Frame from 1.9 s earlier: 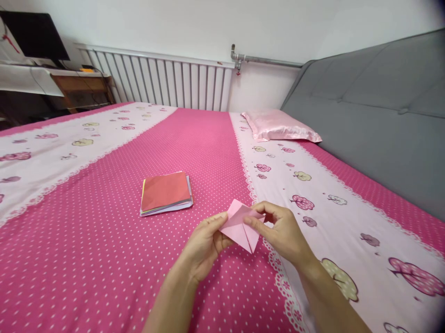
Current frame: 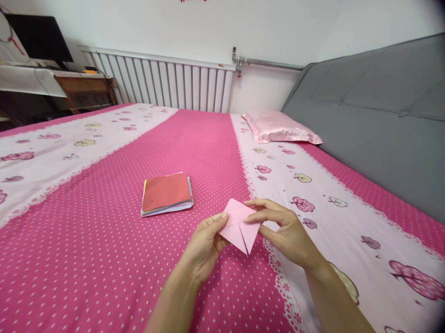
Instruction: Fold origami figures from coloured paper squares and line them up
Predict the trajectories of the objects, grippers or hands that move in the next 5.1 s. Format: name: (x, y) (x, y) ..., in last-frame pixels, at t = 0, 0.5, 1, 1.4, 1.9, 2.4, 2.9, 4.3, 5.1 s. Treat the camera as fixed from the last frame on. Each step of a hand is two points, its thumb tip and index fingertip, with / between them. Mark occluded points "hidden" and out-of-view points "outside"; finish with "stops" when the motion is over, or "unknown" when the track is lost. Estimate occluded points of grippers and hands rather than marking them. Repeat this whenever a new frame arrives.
pink folded origami paper: (240, 225) (248, 211) (243, 217) (249, 217) (249, 227) (246, 215) (236, 213) (231, 221) (233, 224)
left hand: (231, 214)/(239, 214) (221, 204)/(236, 199) (248, 225)/(246, 215) (243, 219)/(251, 222) (240, 217)/(251, 229) (234, 212)/(244, 224) (246, 222)/(247, 216) (249, 224)/(250, 224) (251, 226)/(253, 228)
right hand: (256, 224)/(246, 222) (257, 209)/(252, 209) (253, 211)/(251, 214) (248, 221)/(245, 210) (246, 221)/(241, 214) (250, 219)/(246, 204) (250, 220)/(248, 214) (249, 226)/(242, 232) (248, 226)/(245, 216)

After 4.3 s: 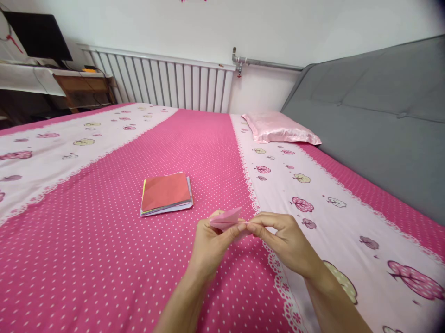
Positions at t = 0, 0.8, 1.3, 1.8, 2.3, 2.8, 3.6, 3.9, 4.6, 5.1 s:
pink folded origami paper: (231, 221) (233, 224) (248, 227) (253, 231) (254, 225) (256, 229) (259, 230) (247, 237) (251, 229) (250, 225)
left hand: (249, 224)/(249, 224) (251, 226)/(253, 228) (244, 220)/(246, 219) (236, 218)/(238, 222) (244, 225)/(245, 212) (250, 232)/(255, 227) (254, 237)/(254, 208) (256, 233)/(267, 217) (244, 231)/(258, 209) (246, 228)/(253, 203)
right hand: (248, 226)/(242, 232) (247, 226)/(245, 216) (251, 224)/(243, 214) (257, 226)/(246, 223) (248, 228)/(256, 216) (256, 230)/(254, 225) (270, 227)/(266, 226) (260, 233)/(258, 230) (267, 213)/(259, 208) (262, 211)/(252, 201)

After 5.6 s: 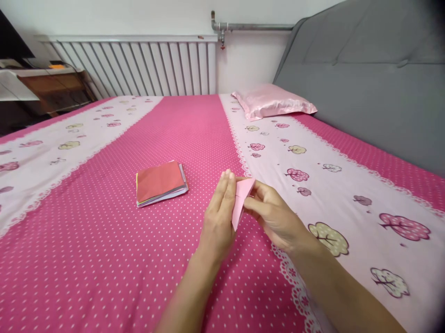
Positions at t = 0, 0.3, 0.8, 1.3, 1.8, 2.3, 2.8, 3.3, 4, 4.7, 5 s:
pink folded origami paper: (241, 198) (251, 191) (249, 191) (249, 192) (227, 194) (225, 193) (238, 207) (245, 207) (231, 195) (243, 215) (240, 214)
left hand: (234, 204)/(238, 175) (256, 222)/(234, 173) (249, 212)/(229, 174) (241, 209)/(241, 176) (226, 194)/(223, 173) (237, 202)/(218, 171) (250, 208)/(239, 185) (259, 220)/(258, 219) (247, 203)/(246, 205) (239, 203)/(240, 221) (237, 198)/(236, 215)
right hand: (236, 198)/(230, 181) (243, 191)/(240, 180) (244, 194)/(238, 181) (244, 192)/(241, 174) (245, 195)/(223, 190) (234, 201)/(231, 194) (240, 196)/(239, 195) (242, 188)/(246, 196) (239, 194)/(241, 199) (240, 197)/(239, 208) (237, 195)/(235, 202)

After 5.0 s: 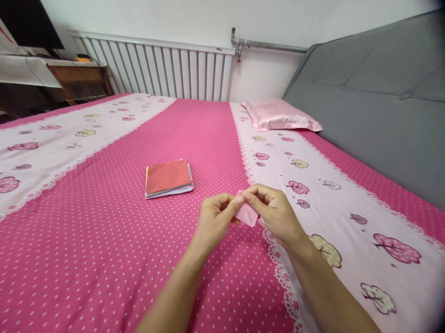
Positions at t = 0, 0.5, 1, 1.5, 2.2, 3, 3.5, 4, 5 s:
pink folded origami paper: (246, 212) (243, 198) (244, 194) (244, 199) (249, 213) (234, 203) (237, 204) (237, 201) (246, 196)
left hand: (244, 198)/(242, 213) (251, 209)/(245, 207) (252, 206)/(246, 215) (255, 210)/(248, 217) (255, 210)/(255, 210) (232, 194)/(237, 196) (232, 195)/(237, 197) (233, 198)/(240, 198) (240, 205)/(256, 194)
right hand: (245, 194)/(242, 201) (241, 206)/(237, 195) (243, 198)/(248, 203) (247, 190)/(249, 200) (244, 194)/(245, 205) (246, 215)/(232, 206) (238, 224)/(232, 203) (241, 214)/(235, 207) (247, 203)/(242, 202)

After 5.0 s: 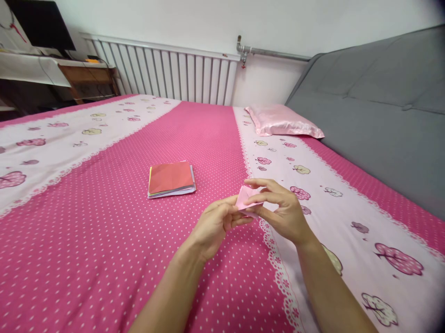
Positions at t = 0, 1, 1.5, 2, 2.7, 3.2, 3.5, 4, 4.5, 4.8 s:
pink folded origami paper: (249, 199) (254, 201) (255, 205) (254, 209) (247, 203) (245, 197) (247, 200) (239, 193) (242, 193) (237, 203)
left hand: (243, 208)/(259, 198) (251, 200)/(263, 201) (258, 207)/(268, 210) (255, 208)/(267, 214) (243, 197)/(253, 201) (242, 197)/(251, 197) (245, 201)/(250, 199) (240, 198)/(239, 194) (232, 189)/(245, 196) (237, 195)/(241, 196)
right hand: (250, 206)/(245, 204) (258, 197)/(260, 197) (257, 197)/(256, 185) (252, 206)/(253, 205) (259, 192)/(253, 184) (255, 194)/(253, 196) (261, 190)/(257, 198) (242, 204)/(243, 195) (255, 203)/(250, 199) (251, 206)/(240, 207)

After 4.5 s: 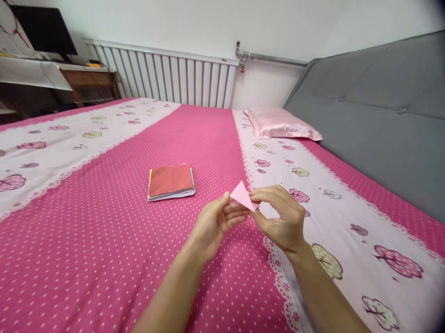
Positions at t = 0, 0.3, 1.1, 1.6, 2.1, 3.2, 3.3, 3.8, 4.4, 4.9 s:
pink folded origami paper: (242, 196) (237, 206) (237, 203) (243, 202) (248, 204) (251, 204) (249, 202) (247, 203) (238, 204) (232, 204)
left hand: (232, 192)/(245, 199) (237, 198)/(241, 199) (236, 198)/(246, 202) (237, 215)/(254, 197) (252, 210)/(261, 198) (258, 217)/(249, 197) (256, 215)/(247, 195) (250, 208)/(254, 194) (242, 204)/(249, 197) (240, 202)/(246, 192)
right hand: (255, 206)/(250, 202) (250, 208)/(240, 210) (242, 210)/(239, 208) (244, 205)/(246, 205) (245, 206)/(250, 207) (252, 197)/(258, 205) (251, 195)/(252, 201) (250, 194)/(243, 199) (245, 198)/(241, 195) (245, 201)/(237, 189)

